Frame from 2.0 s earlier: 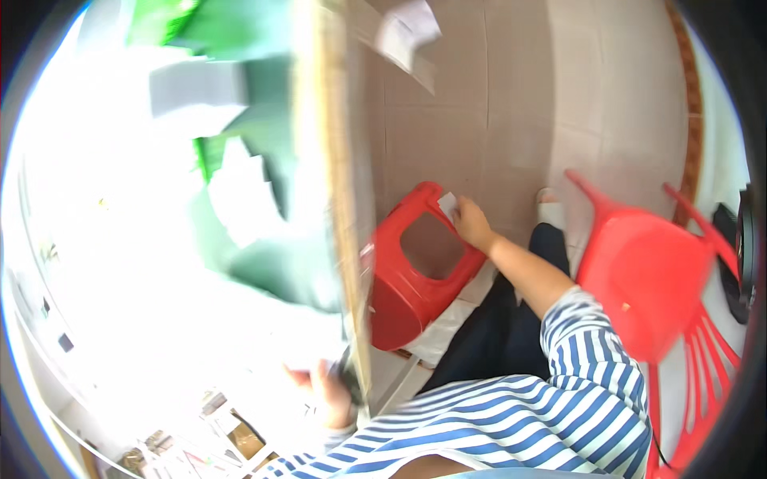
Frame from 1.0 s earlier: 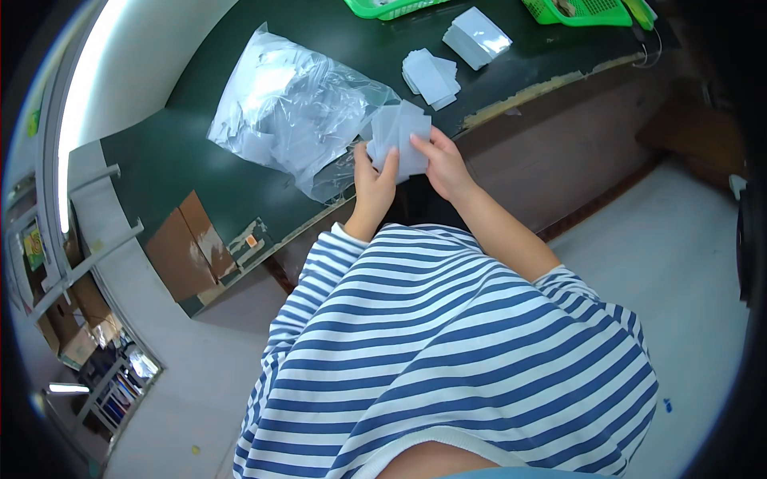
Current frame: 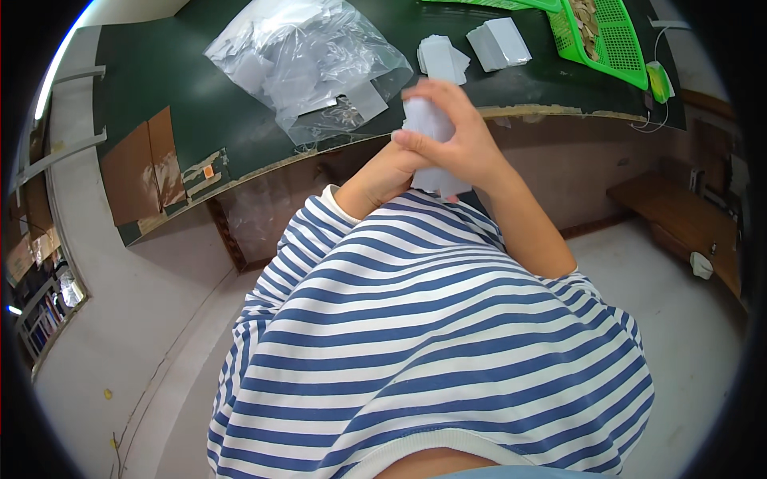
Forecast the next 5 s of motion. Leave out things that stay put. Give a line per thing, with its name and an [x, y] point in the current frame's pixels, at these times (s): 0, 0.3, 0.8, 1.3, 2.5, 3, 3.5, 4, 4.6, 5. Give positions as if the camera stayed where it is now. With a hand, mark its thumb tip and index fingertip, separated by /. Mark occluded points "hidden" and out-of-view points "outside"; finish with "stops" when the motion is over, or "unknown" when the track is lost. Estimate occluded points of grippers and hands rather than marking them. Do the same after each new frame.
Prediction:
clear plastic bag of white cards: [309, 66] [309, 66] [309, 66] [309, 66] [322, 54] [305, 57] stops
stack of white cards: [434, 144] [377, 170] [352, 153] [332, 150] hidden [385, 136] [402, 149] [389, 151] [384, 124] [395, 124]
loose pile of white cards: [442, 60] [442, 60] [442, 60] [442, 60] [442, 60] [442, 60] [442, 60] [435, 68] [439, 90] [443, 101]
left hand: [446, 158]/[456, 139] [397, 184]/[407, 159] [352, 140]/[364, 135] [342, 151]/[351, 147] [370, 112]/[364, 89] [393, 138]/[407, 119] [417, 142]/[434, 134] [403, 148]/[415, 134] [408, 119]/[405, 111] [423, 111]/[419, 105]
right hand: [408, 132]/[418, 89] [366, 124]/[373, 126] [384, 135]/[382, 128] [388, 159]/[383, 118] [422, 131]/[419, 130] [441, 139]/[438, 135] [421, 135]/[431, 129] [433, 81]/[461, 53] [443, 92]/[435, 87] [434, 112]/[434, 95]

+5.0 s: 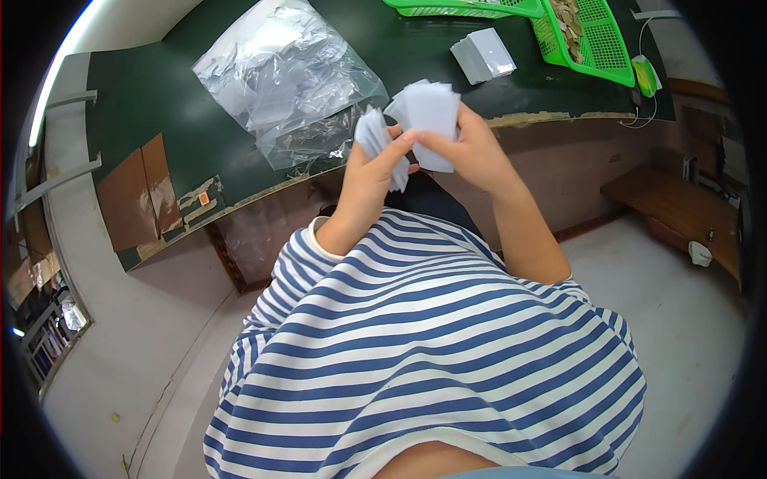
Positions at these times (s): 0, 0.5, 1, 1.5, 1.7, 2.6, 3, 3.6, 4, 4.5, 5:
stack of white cards: [381, 147] [389, 146] [373, 176] [364, 177] [356, 184] [390, 219] [440, 115] [434, 102] [428, 99] [434, 95] [429, 103]
left hand: [407, 133]/[403, 125] [420, 149]/[410, 125] [381, 176]/[403, 153] [390, 187]/[403, 150] [391, 193]/[403, 162] [407, 236]/[426, 208] [434, 144]/[438, 110] [425, 126]/[431, 92] [417, 120]/[433, 84] [414, 113]/[423, 86] [423, 114]/[423, 88]
right hand: [418, 133]/[418, 114] [396, 163]/[406, 118] [389, 204]/[392, 160] [415, 180]/[427, 169] [396, 207]/[394, 175] [393, 194]/[373, 153] [447, 136]/[441, 104] [445, 123]/[446, 85] [444, 120]/[444, 80] [439, 118]/[442, 84] [447, 116]/[440, 84]

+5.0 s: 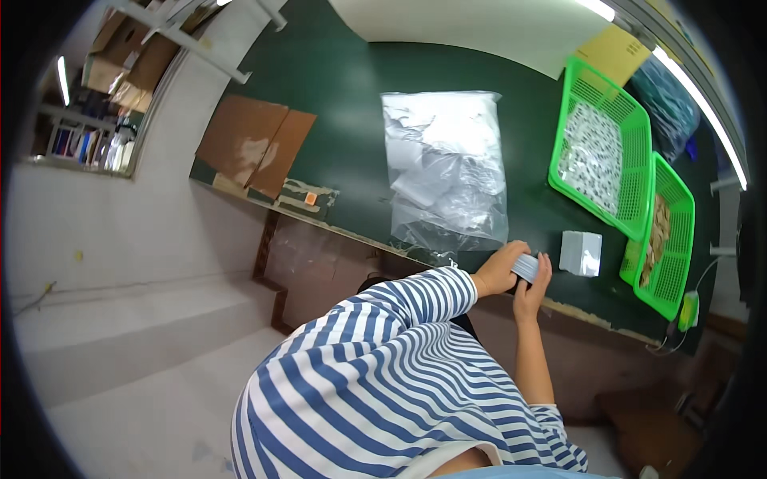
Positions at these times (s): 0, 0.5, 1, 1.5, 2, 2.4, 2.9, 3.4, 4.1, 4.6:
stack of white cards: [526, 267] [533, 267] [532, 260] [530, 264] [550, 301] [605, 257] stops
stack of white cards: hidden hidden hidden hidden hidden hidden hidden hidden [437, 201] [422, 242]
left hand: [512, 267]/[526, 249] [517, 266]/[532, 247] [511, 262]/[529, 241] [512, 260]/[525, 248] [484, 288]/[491, 267] [451, 305]/[455, 296] [432, 241]/[425, 222] [418, 193]/[419, 192] [431, 184]/[418, 181] [423, 235]/[421, 226]
right hand: [527, 279]/[538, 253] [529, 275]/[555, 250] [526, 277]/[557, 253] [528, 276]/[538, 254] [550, 309]/[551, 302] [602, 265]/[603, 268] [517, 289]/[519, 286] [421, 204]/[435, 173] [436, 226]/[430, 211] [456, 222]/[452, 218]

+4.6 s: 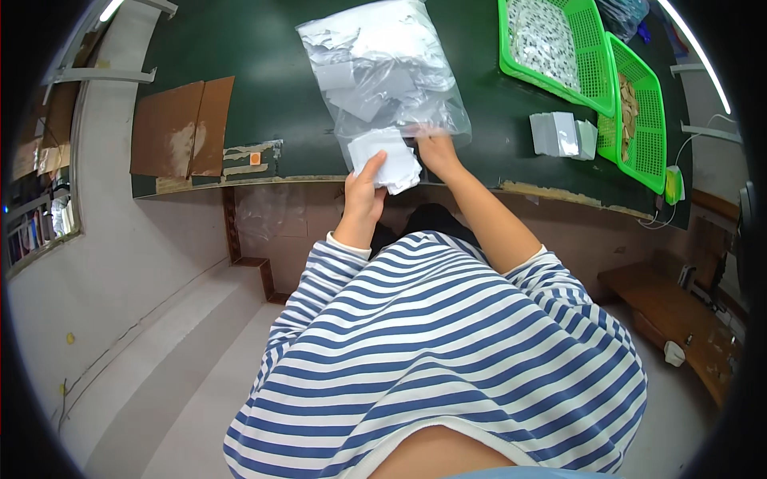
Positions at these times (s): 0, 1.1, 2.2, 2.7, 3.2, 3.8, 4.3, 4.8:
clear plastic bag of white cards: [383, 74] [399, 89] stops
stack of white cards: [385, 160] [503, 151] [500, 151] [499, 153] [498, 153] [495, 147] [503, 140] [506, 149]
left hand: [384, 153]/[378, 144] [501, 170]/[500, 129] [490, 142]/[492, 134] [491, 150]/[489, 134] [482, 144]/[482, 128] [490, 139]/[492, 120] [501, 136]/[503, 116] [498, 138]/[500, 120]
right hand: [414, 130]/[408, 127] [508, 143]/[515, 137] [511, 146]/[514, 137] [482, 183]/[508, 144] [477, 189]/[495, 140] [493, 162]/[503, 127] [492, 157]/[507, 118] [494, 165]/[527, 132]

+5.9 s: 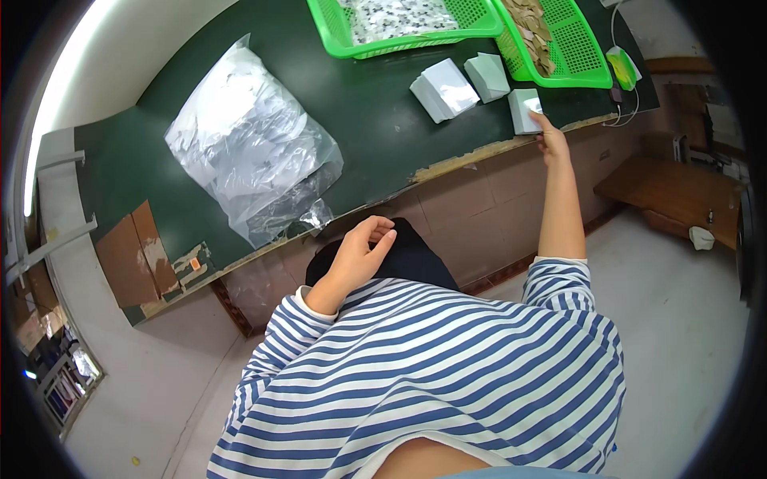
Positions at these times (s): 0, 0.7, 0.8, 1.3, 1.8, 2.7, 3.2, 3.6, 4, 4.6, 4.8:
clear plastic bag of white cards: [254, 146] [243, 149] [240, 144] [238, 137] [247, 129] [255, 147] stops
stack of white cards: hidden hidden hidden hidden [300, 151] [354, 212] [356, 181] [363, 195] [365, 191] [387, 181] [397, 163]
left hand: [392, 232]/[391, 225] [290, 194]/[273, 177] [285, 188]/[268, 165] [292, 177]/[280, 155] [281, 157]/[281, 145] [348, 209]/[318, 184] [332, 165]/[327, 155] [344, 180]/[350, 165] [318, 180]/[337, 162] [390, 174]/[378, 140] [396, 184]/[371, 146]
right hand: [529, 112]/[533, 122] [304, 194]/[331, 151] [295, 162]/[326, 135] [283, 151]/[312, 138] [290, 145]/[307, 134] [366, 227]/[364, 203] [362, 191]/[365, 170] [372, 213]/[376, 182] [385, 199]/[383, 168] [387, 181]/[383, 158] [400, 170]/[396, 148]

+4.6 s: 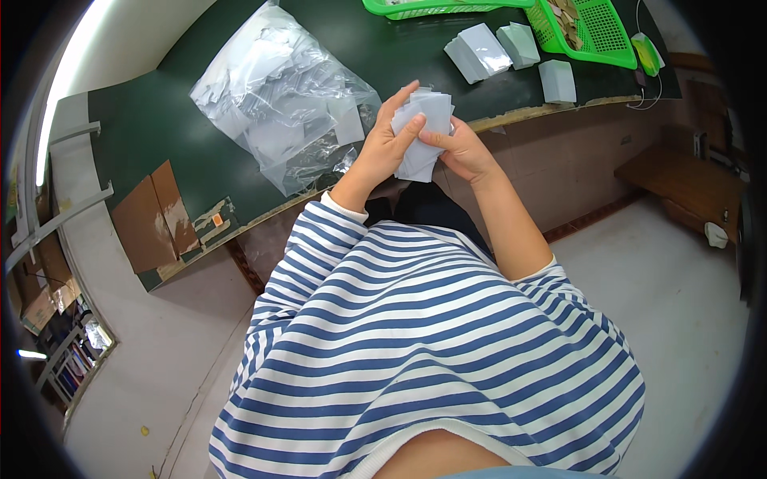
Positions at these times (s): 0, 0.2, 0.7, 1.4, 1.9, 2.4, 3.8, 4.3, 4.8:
stack of white cards: [422, 132] [433, 115] [431, 100] [424, 110] [431, 109] [429, 107] [433, 110] [431, 112] [503, 126]
left hand: [426, 124]/[414, 93] [432, 133]/[407, 97] [422, 119]/[423, 89] [415, 99]/[407, 94] [419, 98]/[424, 91] [411, 93]/[416, 87] [406, 95]/[411, 85] [414, 98]/[419, 89] [436, 113]/[433, 108]
right hand: [423, 130]/[418, 111] [436, 121]/[430, 102] [425, 105]/[442, 71] [437, 93]/[434, 94] [450, 93]/[438, 83] [419, 139]/[432, 88] [441, 130]/[444, 83] [441, 135]/[447, 87] [509, 131]/[504, 130]

